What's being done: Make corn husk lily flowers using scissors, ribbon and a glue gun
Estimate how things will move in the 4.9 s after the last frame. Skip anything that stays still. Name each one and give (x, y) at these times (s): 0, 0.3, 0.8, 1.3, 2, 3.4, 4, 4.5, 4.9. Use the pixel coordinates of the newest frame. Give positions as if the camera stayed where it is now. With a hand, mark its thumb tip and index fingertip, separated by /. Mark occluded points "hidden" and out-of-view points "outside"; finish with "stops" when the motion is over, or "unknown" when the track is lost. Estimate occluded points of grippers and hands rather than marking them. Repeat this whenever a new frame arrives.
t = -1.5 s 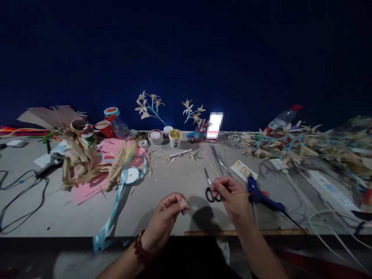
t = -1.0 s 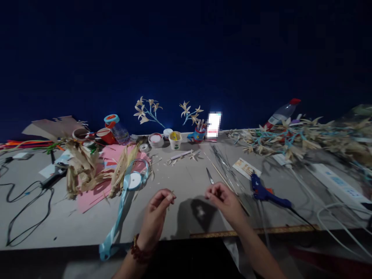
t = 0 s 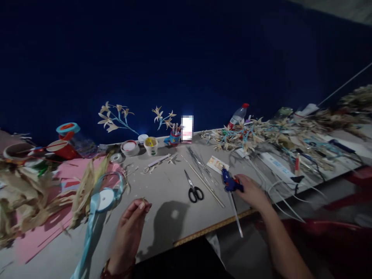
blue hot glue gun: (231, 183) (231, 181) (241, 174) (225, 198) (188, 218) (189, 222) stops
thin flower stem with husk center: (145, 203) (146, 204) (153, 205) (159, 204) (158, 207) stops
left hand: (143, 205)/(142, 206) (145, 206)/(145, 206) (152, 205)/(150, 208) (159, 201)/(159, 205) (158, 203)/(160, 208) stops
right hand: (238, 187)/(233, 177) (235, 185)/(233, 179) (238, 178)/(235, 178) (207, 208)/(207, 199) (185, 221)/(185, 214) (187, 222)/(188, 217) (188, 222)/(188, 216) (188, 221)/(189, 215) (188, 224)/(190, 218)

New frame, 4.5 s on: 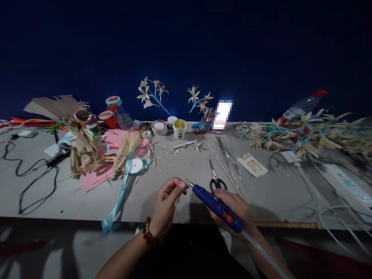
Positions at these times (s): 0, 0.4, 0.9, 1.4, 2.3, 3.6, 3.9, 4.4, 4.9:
blue hot glue gun: (217, 207) (215, 209) (216, 209) (216, 209) (216, 208) (272, 184) (271, 187) stops
thin flower stem with husk center: (184, 185) (183, 186) (183, 185) (183, 185) (184, 185) (172, 181) (174, 181) (158, 178) (168, 172)
pale corn husk petal: hidden hidden hidden hidden hidden hidden hidden (176, 150) (176, 167)
left hand: (184, 183)/(185, 188) (184, 183)/(185, 189) (184, 183)/(184, 189) (184, 183)/(185, 188) (184, 183)/(185, 188) (174, 181)/(172, 184) (173, 182)/(172, 185) (158, 178)/(157, 181) (168, 172)/(170, 175)
right hand: (210, 207)/(212, 202) (210, 209)/(212, 205) (210, 210)/(213, 205) (210, 206)/(213, 204) (211, 207)/(213, 202) (281, 175)/(279, 175) (194, 155)/(194, 154) (181, 150)/(179, 151) (183, 166)/(179, 163)

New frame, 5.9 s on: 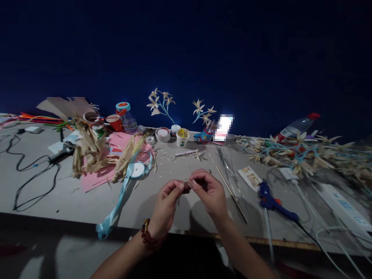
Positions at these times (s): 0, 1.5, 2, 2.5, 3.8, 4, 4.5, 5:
thin flower stem with husk center: (183, 187) (183, 190) (185, 190) (187, 195) (190, 196) (189, 196) (185, 185) (184, 185)
pale corn husk petal: (188, 182) (189, 184) (191, 186) (191, 189) (194, 190) (195, 191) (188, 187) (189, 200)
left hand: (184, 184)/(185, 188) (186, 186)/(187, 191) (185, 189)/(186, 193) (187, 194)/(189, 199) (190, 196)/(191, 200) (187, 194)/(190, 199) (184, 186)/(185, 185) (186, 187)/(185, 187)
right hand: (191, 181)/(191, 182) (190, 182)/(192, 182) (190, 187)/(192, 182) (193, 191)/(194, 189) (194, 192)/(194, 188) (196, 194)/(198, 185) (188, 195)/(185, 193) (187, 193)/(186, 194)

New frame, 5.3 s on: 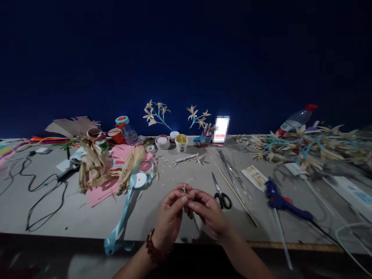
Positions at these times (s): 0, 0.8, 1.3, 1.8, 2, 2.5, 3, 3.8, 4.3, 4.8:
blue hot glue gun: (280, 202) (280, 202) (280, 202) (280, 202) (280, 202) (280, 202) (280, 202) (278, 196) (290, 195) (273, 214)
thin flower stem with husk center: (185, 194) (186, 199) (184, 199) (167, 195) (163, 195) (164, 190) (189, 194) (192, 197) (194, 198) (196, 198)
pale corn husk petal: (190, 209) (182, 184) (182, 186) (164, 183) (160, 183) (161, 179) (186, 182) (188, 184) (191, 185) (194, 184)
pale corn husk petal: hidden (173, 165) (173, 165) (173, 165) (169, 165) (177, 169) (196, 188) (198, 193) stops
left hand: (187, 196)/(185, 199) (184, 195)/(185, 198) (182, 198)/(184, 202) (166, 196)/(166, 197) (162, 194)/(163, 195) (163, 189)/(164, 191) (188, 194)/(188, 194) (189, 197)/(189, 197) (193, 197)/(192, 197) (196, 196)/(195, 199)
right hand: (188, 202)/(190, 203) (188, 200)/(187, 206) (191, 197)/(190, 198) (186, 170)/(185, 170) (175, 167)/(173, 168) (178, 167)/(180, 168) (195, 187)/(196, 189) (288, 206)/(282, 195) (288, 200)/(285, 194) (254, 213)/(254, 209)

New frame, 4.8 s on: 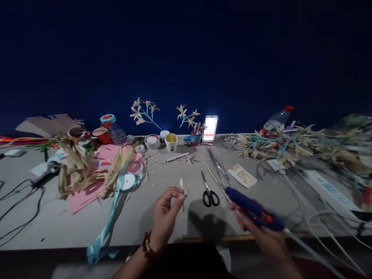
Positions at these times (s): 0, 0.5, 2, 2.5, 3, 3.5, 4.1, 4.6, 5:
blue hot glue gun: (253, 209) (212, 219) (210, 221) (209, 220) (211, 220) (223, 200) (249, 195) (250, 202) (250, 202)
thin flower stem with husk center: (183, 198) (179, 200) (178, 201) (178, 200) (179, 200) (176, 201) (175, 202) (181, 207) (177, 210)
pale corn husk petal: (181, 184) (177, 186) (177, 186) (176, 185) (177, 186) (173, 186) (170, 187) (178, 191) (178, 194)
pale corn husk petal: (186, 192) (183, 192) (183, 193) (184, 192) (184, 192) (183, 192) (181, 192) (187, 199) (183, 204)
left hand: (183, 196)/(182, 200) (178, 197)/(179, 201) (178, 197)/(178, 203) (178, 199)/(178, 203) (179, 198)/(179, 203) (176, 198)/(175, 202) (174, 198)/(174, 201) (180, 203)/(179, 208) (178, 207)/(177, 211)
right hand: (237, 209)/(238, 205) (208, 223)/(207, 211) (206, 221)/(206, 214) (205, 221)/(205, 214) (207, 222)/(206, 214) (220, 204)/(220, 196) (257, 203)/(256, 183) (193, 203)/(192, 200) (184, 208)/(183, 201)

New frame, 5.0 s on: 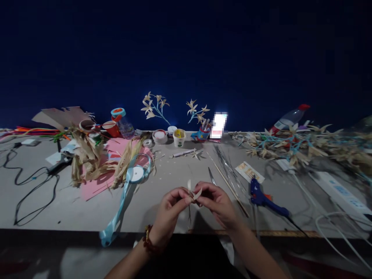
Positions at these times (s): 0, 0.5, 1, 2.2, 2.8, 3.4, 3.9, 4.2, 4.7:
pale corn husk petal: (198, 195) (201, 197) (197, 194) (196, 194) (196, 193) (198, 193) (198, 194) (194, 200) (186, 204)
right hand: (197, 199)/(195, 193) (200, 194)/(202, 195) (198, 192)/(199, 194) (197, 193)/(195, 192) (197, 191)/(197, 186) (196, 192)/(197, 185) (195, 194)/(196, 186) (202, 193)/(203, 188) (207, 191)/(204, 195)

